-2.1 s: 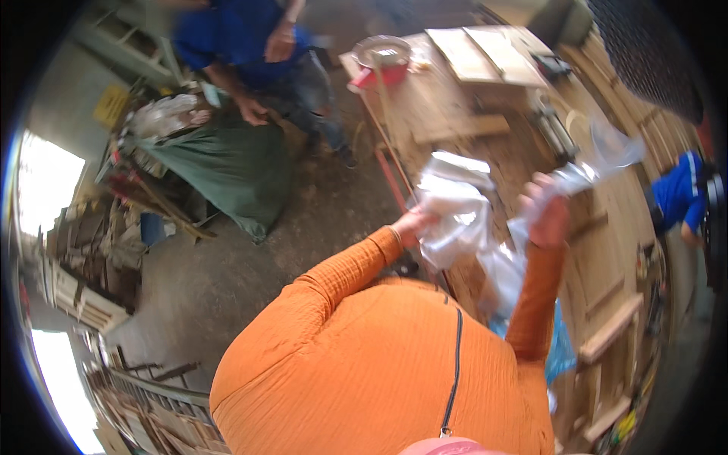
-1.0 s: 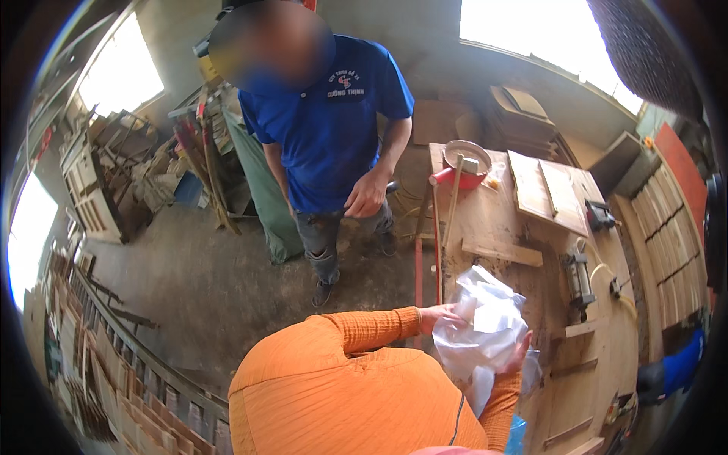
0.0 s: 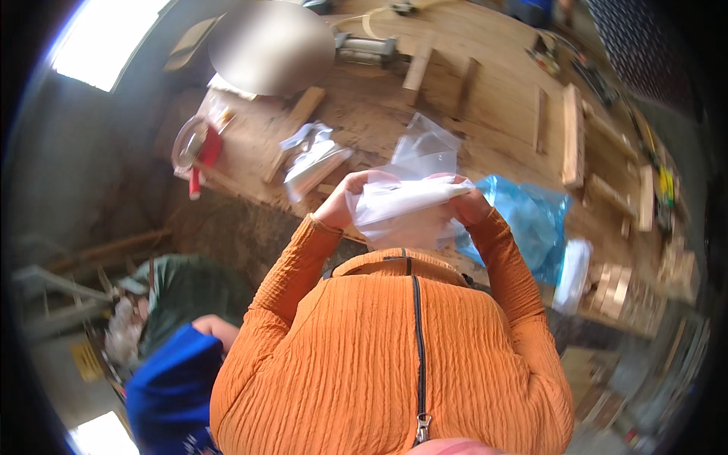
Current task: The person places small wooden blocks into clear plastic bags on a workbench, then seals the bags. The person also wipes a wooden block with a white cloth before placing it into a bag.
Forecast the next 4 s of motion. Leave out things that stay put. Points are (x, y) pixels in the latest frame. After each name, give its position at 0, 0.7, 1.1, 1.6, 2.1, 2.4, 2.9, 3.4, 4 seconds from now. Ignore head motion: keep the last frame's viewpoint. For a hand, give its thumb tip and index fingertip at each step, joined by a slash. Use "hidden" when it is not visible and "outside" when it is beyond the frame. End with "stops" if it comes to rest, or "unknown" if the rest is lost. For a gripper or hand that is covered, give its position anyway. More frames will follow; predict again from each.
bundle of clear plastic bags: (407, 202) (450, 222) (458, 220) (475, 197) (491, 195) (503, 194) (504, 193) (474, 225) (460, 233)
left hand: (388, 203)/(399, 183) (429, 214)/(441, 199) (436, 221)/(448, 205) (449, 193)/(462, 187) (474, 171)/(494, 185) (485, 182)/(501, 197) (494, 188)/(501, 189) (469, 230)/(479, 215) (433, 217)/(451, 202)
right hand: (438, 197)/(431, 183) (476, 241)/(475, 225) (461, 250)/(489, 220) (477, 223)/(496, 214) (491, 220)/(510, 211) (503, 225)/(517, 216) (501, 225)/(521, 216) (472, 236)/(475, 223) (475, 219)/(464, 216)

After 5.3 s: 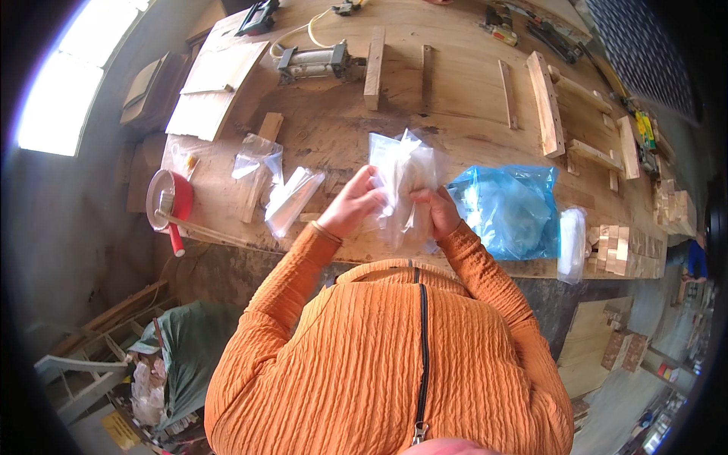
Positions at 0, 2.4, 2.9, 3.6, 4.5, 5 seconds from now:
bundle of clear plastic bags: (404, 182) (501, 192) (424, 167) (439, 214) (412, 219) (431, 223)
left hand: (384, 188)/(390, 178) (388, 142)/(394, 134) (408, 150)/(428, 147) (415, 204)/(426, 185) (381, 167)/(425, 186) (419, 240)/(434, 228)
right hand: (414, 193)/(405, 179) (501, 199)/(495, 173) (441, 197)/(429, 178) (442, 194)/(417, 145) (454, 217)/(432, 201) (466, 230)/(432, 201)

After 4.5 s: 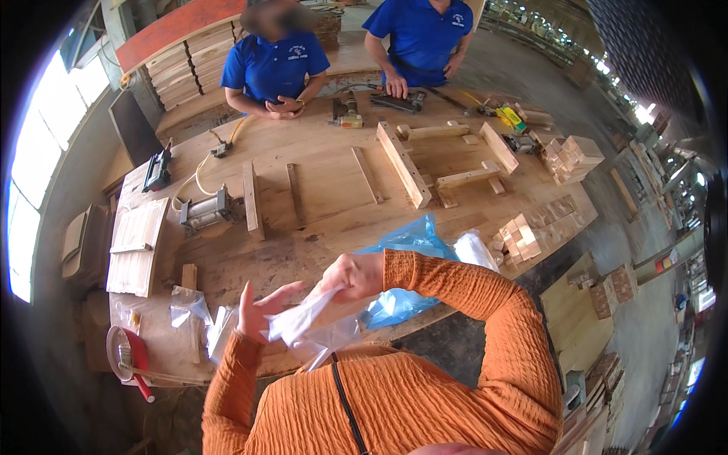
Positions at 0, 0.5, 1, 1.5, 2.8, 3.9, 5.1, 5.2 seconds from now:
bundle of clear plastic bags: (305, 318) (322, 315) (322, 329) (313, 334) (320, 318) (412, 310) (355, 307) (355, 314)
loose bunch of clear plastic bags: hidden hidden hidden hidden hidden (343, 307) (266, 276) (266, 268)
left hand: (264, 289)/(307, 289) (317, 332)/(333, 318) (315, 349)/(333, 320) (297, 353)/(324, 329) (319, 348)/(326, 326) (332, 305)/(324, 294) (267, 285)/(270, 271) (262, 276)/(267, 259)
right hand: (337, 303)/(313, 298) (345, 309)/(316, 298) (350, 312)/(330, 318) (340, 318)/(307, 303) (338, 337)/(308, 316) (409, 320)/(401, 312) (357, 285)/(335, 299) (362, 291)/(339, 303)

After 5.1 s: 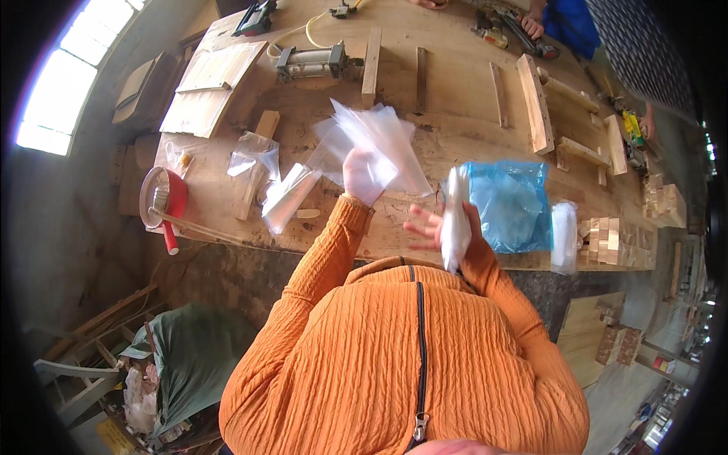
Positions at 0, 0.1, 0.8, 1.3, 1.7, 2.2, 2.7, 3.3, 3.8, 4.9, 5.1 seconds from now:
bundle of clear plastic bags: (455, 218) (455, 226) (471, 142) (480, 138) (490, 141) (510, 128) (557, 123) (450, 152) (410, 174) (412, 196) (400, 221)
loose bunch of clear plastic bags: (370, 146) (372, 138) (415, 176) (414, 159) (425, 144) (444, 141) (470, 136) (411, 183) hidden hidden hidden
left hand: (370, 155)/(379, 142) (368, 143)/(381, 128) (359, 158)/(402, 170) (380, 161)/(411, 163) (379, 151)/(416, 161) (420, 167)/(426, 164) (413, 177)/(424, 156) (397, 164)/(414, 167) (406, 185)/(414, 175) (387, 201)/(395, 191) (384, 203)/(396, 187)
right hand: (467, 197)/(439, 200) (472, 205)/(444, 206) (461, 136)/(456, 136) (475, 139)/(470, 122) (497, 134)/(484, 125) (505, 129)/(493, 111) (569, 112)/(544, 98) (445, 144)/(443, 142) (422, 194)/(415, 169) (420, 200)/(405, 191) (418, 213)/(395, 199)

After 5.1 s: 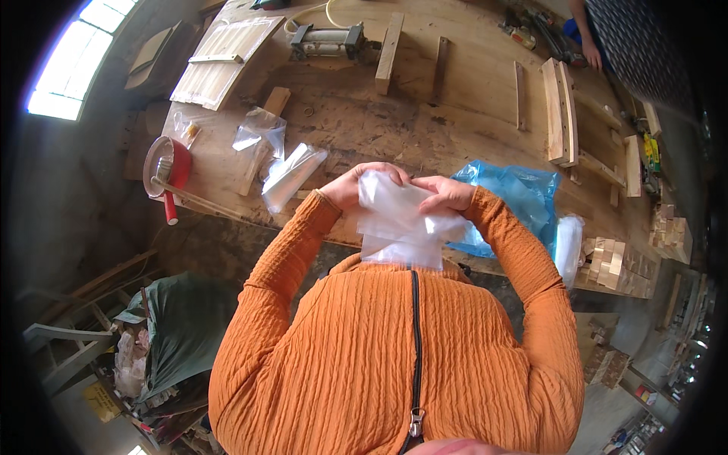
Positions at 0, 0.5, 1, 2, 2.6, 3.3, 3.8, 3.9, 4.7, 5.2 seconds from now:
bundle of clear plastic bags: (400, 214) (403, 162) (385, 131) (386, 199) (391, 189) (407, 163) (454, 200) (456, 203) (441, 204) (431, 204)
crinkled transparent plastic bag: (259, 133) (259, 133) (259, 133) (259, 133) (259, 133) (338, 116) (402, 162) (410, 156) (436, 150) (429, 187)
left hand: (386, 194)/(400, 179) (342, 148)/(399, 141) (381, 139)/(388, 132) (385, 225)/(408, 213) (380, 201)/(394, 214) (377, 152)/(364, 150) (395, 174)/(405, 178) (397, 167)/(415, 163) (427, 203)/(455, 186) (413, 237)/(446, 224)
right hand: (420, 209)/(399, 190) (429, 173)/(414, 159) (395, 153)/(409, 130) (426, 175)/(407, 136) (389, 205)/(371, 185) (406, 184)/(394, 157) (451, 209)/(445, 189) (451, 210)/(447, 191) (424, 209)/(435, 199) (431, 229)/(444, 221)

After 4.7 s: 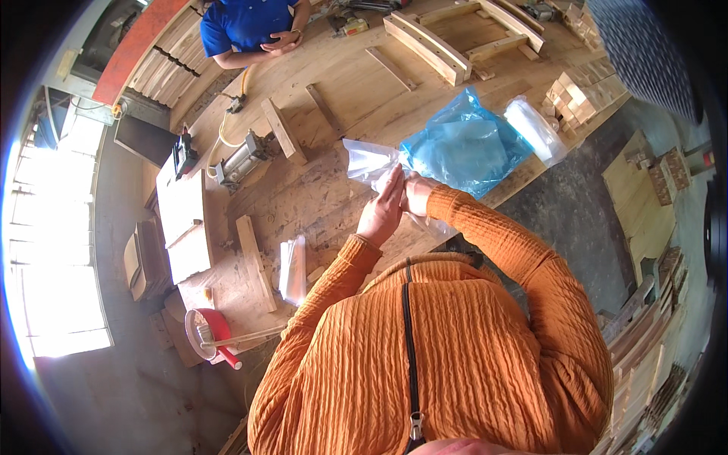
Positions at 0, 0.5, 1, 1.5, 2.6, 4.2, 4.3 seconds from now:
bundle of clear plastic bags: (412, 196) (403, 201) (375, 189) (373, 193) (351, 218) stops
crinkled transparent plastic bag: (373, 163) (389, 192) (371, 193) (370, 196) (351, 218) stops
left hand: (400, 204)/(405, 173) (410, 236)/(422, 205) (360, 202)/(362, 165) (366, 211)/(367, 173) (271, 224)/(270, 220) (543, 173)/(555, 143) (545, 179)/(560, 150)
right hand: (405, 210)/(408, 196) (419, 220)/(427, 205) (389, 174)/(391, 165) (393, 207)/(381, 194) (425, 219)/(420, 216) (578, 128)/(578, 120) (585, 124)/(586, 114)

